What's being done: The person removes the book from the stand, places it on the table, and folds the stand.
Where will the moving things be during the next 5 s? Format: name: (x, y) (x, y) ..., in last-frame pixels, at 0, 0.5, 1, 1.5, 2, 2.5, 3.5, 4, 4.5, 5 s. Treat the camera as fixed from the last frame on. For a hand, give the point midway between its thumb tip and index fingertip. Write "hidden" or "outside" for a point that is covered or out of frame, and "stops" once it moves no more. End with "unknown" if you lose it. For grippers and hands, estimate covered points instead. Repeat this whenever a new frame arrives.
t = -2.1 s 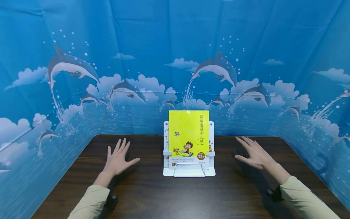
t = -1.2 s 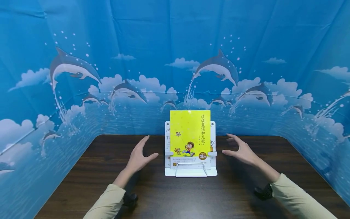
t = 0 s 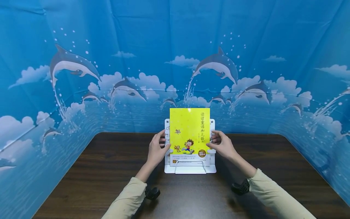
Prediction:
yellow book: (190, 137) (190, 137) (190, 137) (190, 137) (190, 138) (190, 137) (190, 132) (189, 124) (190, 119) (192, 119)
left hand: (164, 137) (166, 137) (167, 138) (167, 138) (167, 139) (167, 139) (166, 133) (165, 126) (165, 121) (168, 121)
right hand: (206, 138) (205, 138) (205, 138) (205, 139) (204, 138) (205, 137) (205, 131) (204, 124) (205, 119) (208, 118)

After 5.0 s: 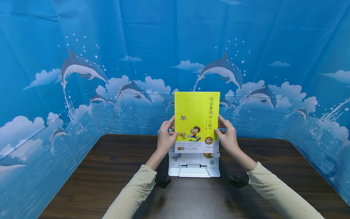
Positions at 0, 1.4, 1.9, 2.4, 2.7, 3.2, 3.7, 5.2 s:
yellow book: (196, 122) (227, 150) (238, 162) (245, 166) (247, 167) (250, 170) (251, 172) (252, 178)
left hand: (172, 124) (202, 150) (214, 161) (221, 167) (223, 168) (226, 170) (227, 173) (229, 180)
right hand: (213, 121) (243, 148) (253, 162) (260, 166) (263, 167) (264, 169) (266, 170) (267, 177)

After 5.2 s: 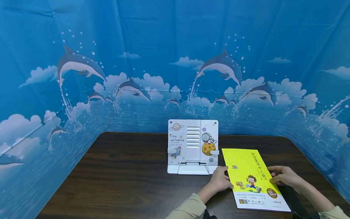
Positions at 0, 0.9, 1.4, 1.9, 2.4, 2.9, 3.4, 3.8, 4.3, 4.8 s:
left hand: (228, 177) (176, 152) (162, 143) (164, 137) (165, 138) (165, 139) (164, 145) (164, 149) (165, 150) (161, 138)
right hand: (266, 174) (235, 149) (217, 144) (214, 140) (214, 140) (213, 140) (210, 138) (208, 136) (206, 134) unknown

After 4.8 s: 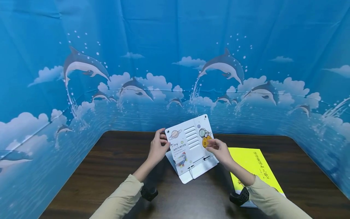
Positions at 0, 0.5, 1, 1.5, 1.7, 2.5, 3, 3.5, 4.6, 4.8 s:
left hand: (163, 136) (164, 133) (164, 134) (164, 134) (163, 135) (166, 146) (173, 152) (175, 154) (169, 154) (170, 156)

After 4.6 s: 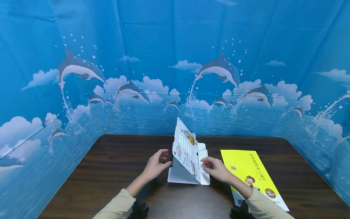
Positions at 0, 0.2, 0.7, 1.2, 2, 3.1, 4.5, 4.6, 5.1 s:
left hand: (166, 156) (167, 159) (169, 163) (170, 166) (172, 166) (172, 165) (172, 163) (171, 159) (170, 147)
right hand: (197, 165) (196, 164) (191, 159) (180, 158) (184, 156) (192, 156) (191, 156) (190, 156) (186, 157)

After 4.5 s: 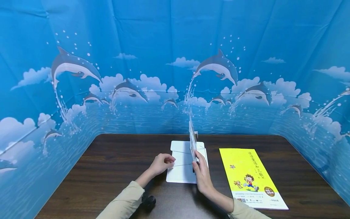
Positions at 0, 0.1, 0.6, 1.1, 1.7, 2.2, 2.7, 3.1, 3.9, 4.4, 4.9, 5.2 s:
white folding book stand: (191, 153) (190, 153) (188, 152) (185, 151) (182, 152) (180, 154) (178, 158) (177, 159) stops
left hand: (170, 162) (170, 159) (168, 147) (169, 145) (165, 151) (160, 155) (154, 162) (152, 168) (153, 171) stops
right hand: (189, 156) (189, 156) (184, 157) (180, 158) (177, 160) (179, 167) (183, 172) (183, 173) (185, 170) (196, 166) stops

